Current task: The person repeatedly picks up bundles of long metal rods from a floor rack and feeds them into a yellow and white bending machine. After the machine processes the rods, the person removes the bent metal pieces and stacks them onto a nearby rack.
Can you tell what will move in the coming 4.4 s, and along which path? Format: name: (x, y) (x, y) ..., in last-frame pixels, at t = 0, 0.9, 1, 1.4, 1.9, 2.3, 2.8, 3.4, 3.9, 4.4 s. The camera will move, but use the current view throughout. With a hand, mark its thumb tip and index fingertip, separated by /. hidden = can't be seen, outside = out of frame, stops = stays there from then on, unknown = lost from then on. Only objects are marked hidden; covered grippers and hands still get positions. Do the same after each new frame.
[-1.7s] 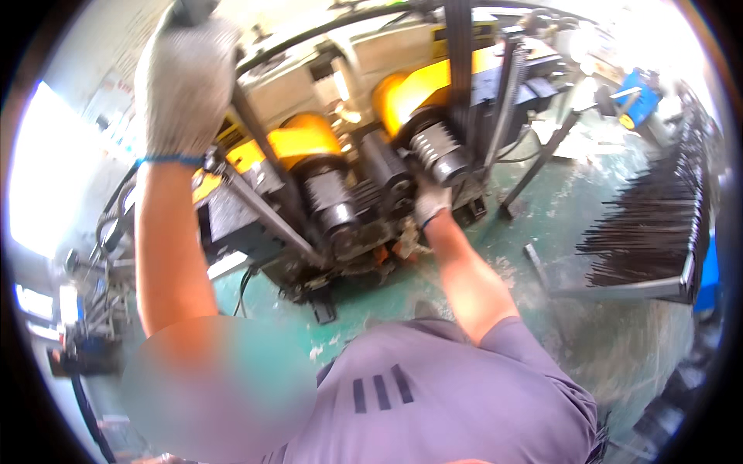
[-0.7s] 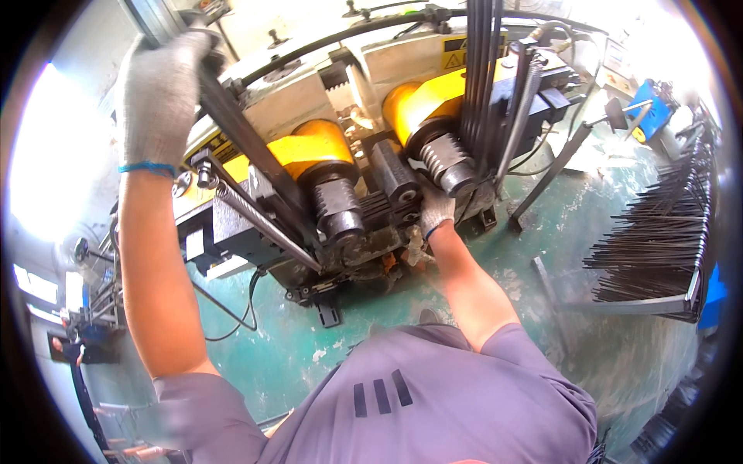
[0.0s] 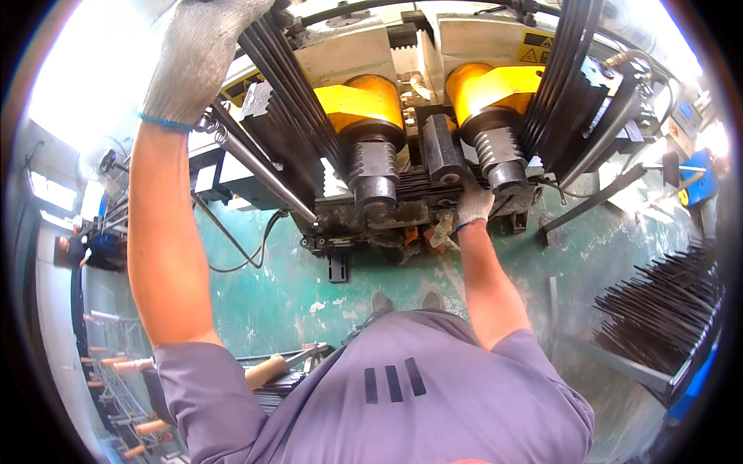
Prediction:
bundle of U-shaped black metal rods: (424, 186) (431, 215) (415, 260) (382, 425) outside outside outside outside stops
left hand: outside (230, 27)/(257, 38) (146, 153)/(159, 128) outside outside outside outside outside outside outside/(297, 462)
right hand: (459, 173)/(459, 165) (475, 179)/(471, 173) (493, 195)/(488, 190) (426, 273)/(431, 260) (328, 451)/(325, 446) outside outside (311, 450)/(301, 435) (308, 437)/(308, 426) (278, 439)/(291, 439)

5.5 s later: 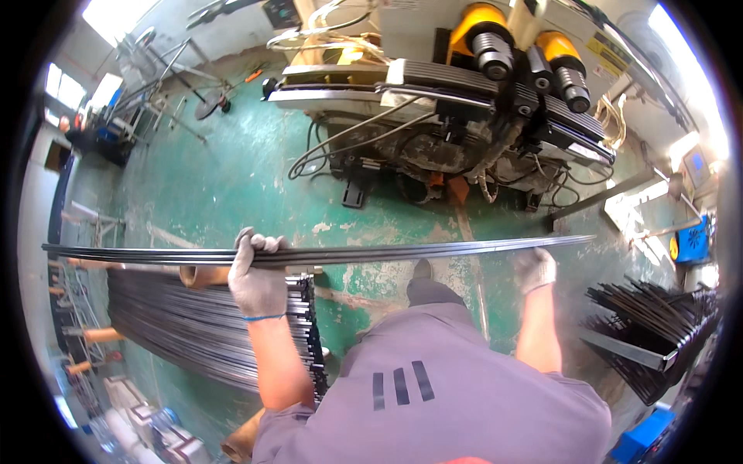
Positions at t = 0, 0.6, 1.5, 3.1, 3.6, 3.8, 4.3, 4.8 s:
second bundle of black metal rods: (371, 252) (456, 126) (494, 101) (488, 87) (475, 96) (462, 85) (470, 89) (510, 115)
left hand: (246, 241)/(251, 232) (270, 103)/(281, 88) (324, 69)/(336, 69) (339, 68)/(357, 72) (199, 94)/(211, 91) (210, 91)/(218, 92) (207, 91)/(220, 90) (206, 113)/(224, 109)
right hand: (535, 247)/(532, 241) (552, 161)/(556, 149) (506, 112)/(502, 112) (505, 150)/(501, 150) (479, 241)/(481, 235) (480, 256)/(475, 248) (470, 206)/(466, 210) (475, 211)/(473, 216)

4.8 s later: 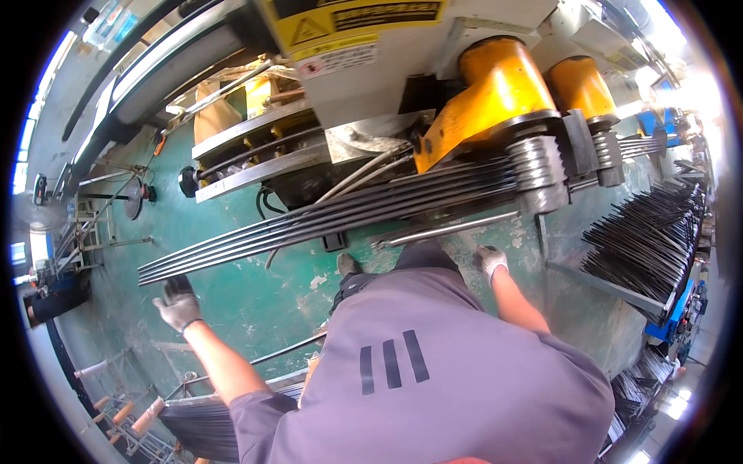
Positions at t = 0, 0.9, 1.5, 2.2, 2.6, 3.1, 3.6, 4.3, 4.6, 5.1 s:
second bundle of black metal rods: (511, 174) (511, 174) (539, 154) (553, 168) (566, 173) (562, 175) (563, 176) (563, 173) (564, 174) (543, 171)
left hand: (156, 300)/(167, 278) (303, 233)/(320, 225) (274, 241)/(286, 206) (128, 170)/(155, 114) unknown
right hand: (478, 246)/(477, 250) (510, 230)/(505, 229) (559, 171)/(550, 161) (555, 149)/(541, 138) (568, 139)/(560, 128) (574, 144)/(566, 130) (575, 144)/(566, 130) (573, 143)/(564, 129) (572, 142)/(563, 128) (515, 142)/(513, 123)

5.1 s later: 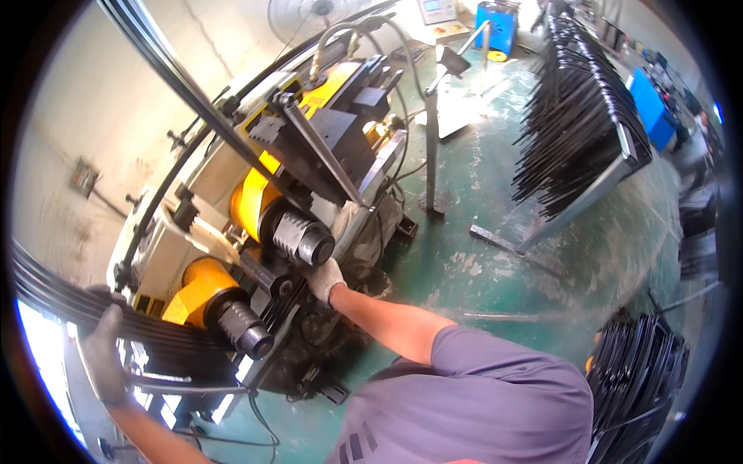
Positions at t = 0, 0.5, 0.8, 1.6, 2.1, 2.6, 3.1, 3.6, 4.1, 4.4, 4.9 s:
second bundle of black metal rods: (282, 302) (288, 295) (284, 294) (386, 432) outside outside (576, 458) (574, 461) outside outside outside
left hand: (111, 306)/(107, 288) (116, 311)/(111, 290) (120, 306)/(113, 284) outside unknown
right hand: (305, 269)/(293, 258) (309, 266)/(302, 258) (305, 261)/(304, 257) (347, 337)/(345, 334) outside outside outside outside outside outside outside

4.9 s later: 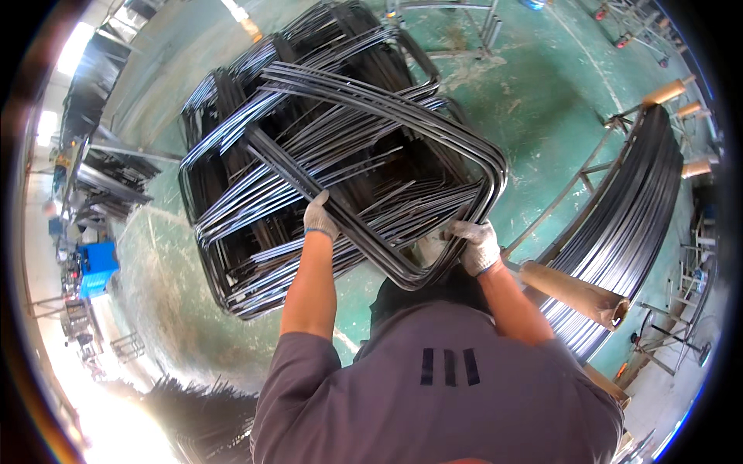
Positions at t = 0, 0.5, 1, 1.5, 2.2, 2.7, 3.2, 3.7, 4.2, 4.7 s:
bundle of U-shaped black metal rods: (459, 240) (535, 162) (572, 104) (565, 35) outside outside (368, 15) (370, 13) (370, 13) hidden
second bundle of black metal rods: (462, 244) (534, 168) (572, 110) (568, 38) outside outside (370, 14) (371, 11) (371, 11) hidden
left hand: (323, 193)/(333, 194) (355, 164)/(365, 165) (356, 103)/(371, 100) (419, 51)/(428, 52) (338, 24)/(347, 17) (287, 52)/(292, 50) (318, 31)/(314, 35) (400, 48)/(391, 52) (563, 172)/(557, 180) (624, 263)/(620, 270)
right hand: (456, 226)/(456, 219) (532, 153)/(528, 144) (563, 99)/(555, 91) (560, 36)/(551, 34) outside outside (359, 13)/(358, 15) (358, 17)/(362, 24) (383, 55)/(378, 49) (488, 201)/(480, 207)

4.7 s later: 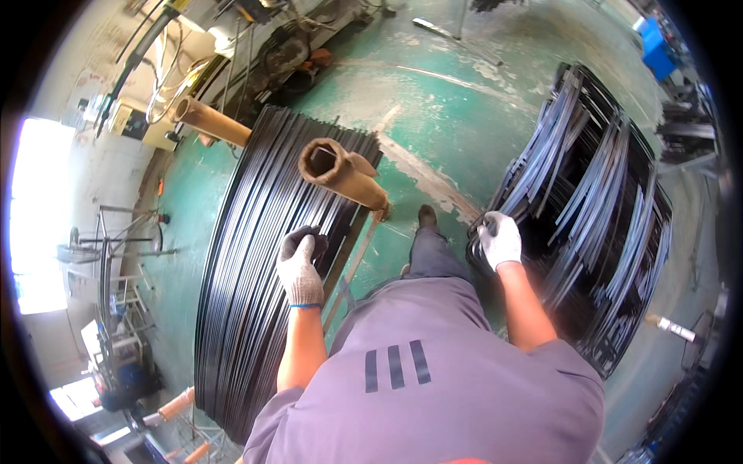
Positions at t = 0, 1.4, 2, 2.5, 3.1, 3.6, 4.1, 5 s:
bundle of straight black metal rods: hidden hidden (233, 175) (231, 165) (205, 117) (231, 19) outside outside
left hand: (309, 239)/(310, 229) (295, 160)/(282, 161) (282, 169)/(272, 171) (310, 138)/(300, 144) (318, 134)/(317, 136) (280, 151)/(282, 140) (214, 53)/(213, 51) (172, 55)/(174, 54)
right hand: (486, 229)/(490, 221) (333, 164)/(312, 155) (331, 159)/(328, 157) (323, 162)/(321, 164) (294, 130)/(295, 129) (373, 6)/(373, 3) outside outside

